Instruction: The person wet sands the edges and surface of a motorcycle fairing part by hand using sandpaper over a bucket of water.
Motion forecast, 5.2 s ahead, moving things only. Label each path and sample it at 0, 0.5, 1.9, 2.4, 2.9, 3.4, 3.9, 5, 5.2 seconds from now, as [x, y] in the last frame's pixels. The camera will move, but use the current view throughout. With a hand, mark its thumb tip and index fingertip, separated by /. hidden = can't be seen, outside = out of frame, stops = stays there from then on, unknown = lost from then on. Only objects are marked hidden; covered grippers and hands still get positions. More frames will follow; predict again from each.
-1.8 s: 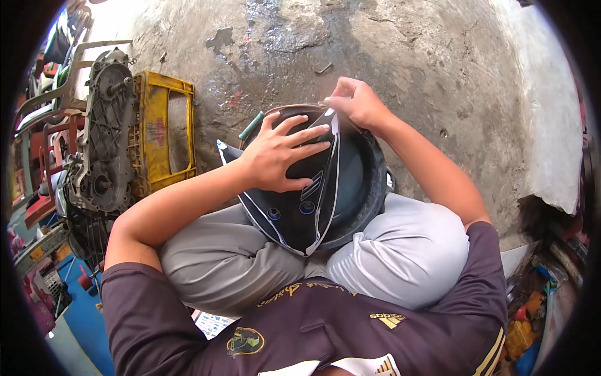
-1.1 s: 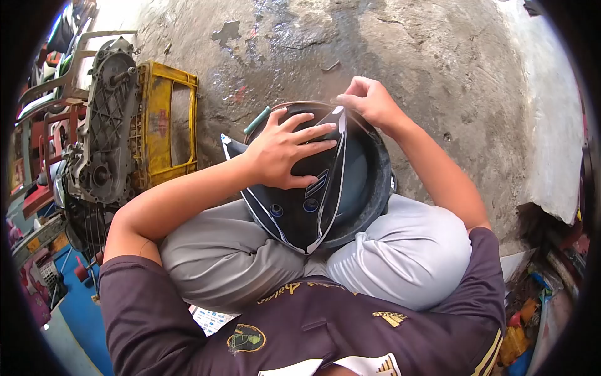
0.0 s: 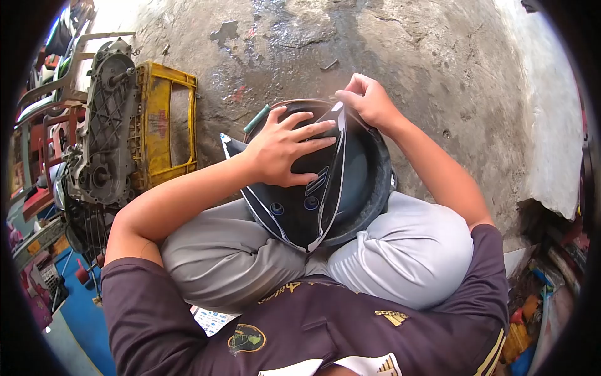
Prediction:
folded piece of sandpaper: [334, 97] [336, 98] [429, 185] [397, 173] [311, 191] [284, 225] [296, 244] [299, 236] [294, 239]
black triangular motorcycle fairing: [293, 183] [293, 184] [289, 201] stops
left hand: [308, 176]/[334, 141] [308, 176]/[334, 141] [334, 177]/[323, 120] [314, 206]/[319, 133] [279, 215]/[268, 178] [261, 232]/[253, 219] [248, 233]/[240, 239] [270, 219]/[273, 215] [268, 229]/[268, 213]
right hand: [337, 95]/[346, 98] [341, 96]/[350, 101] [436, 201]/[450, 176] [422, 191]/[412, 154] [372, 193]/[365, 208] [329, 225]/[319, 256] [329, 245]/[330, 268] [324, 249]/[323, 273] [317, 256]/[304, 282]

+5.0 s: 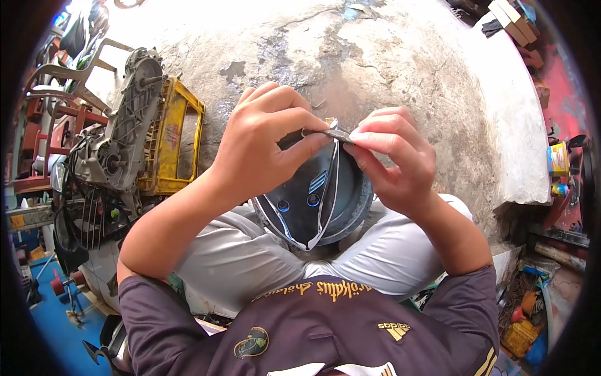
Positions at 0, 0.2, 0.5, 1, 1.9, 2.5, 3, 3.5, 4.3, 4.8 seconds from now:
folded piece of sandpaper: [337, 135] [335, 136] [337, 137] [334, 136] [334, 145] [344, 138] [342, 133] [336, 136] [357, 126] [341, 117]
left hand: [317, 136]/[323, 125] [317, 138]/[319, 126] [321, 152]/[324, 134] [322, 140]/[325, 132] [316, 134]/[328, 130] [326, 146]/[329, 134] [323, 142]/[325, 117] [322, 145]/[324, 130] [333, 150]/[330, 131] [331, 142]/[322, 135]
right hand: [349, 148]/[356, 140] [346, 154]/[346, 149] [349, 156]/[344, 152] [344, 160]/[337, 153] [340, 153]/[345, 140] [346, 150]/[351, 134] [346, 142]/[347, 127] [341, 146]/[341, 128] [357, 125]/[360, 125] [341, 118]/[344, 120]

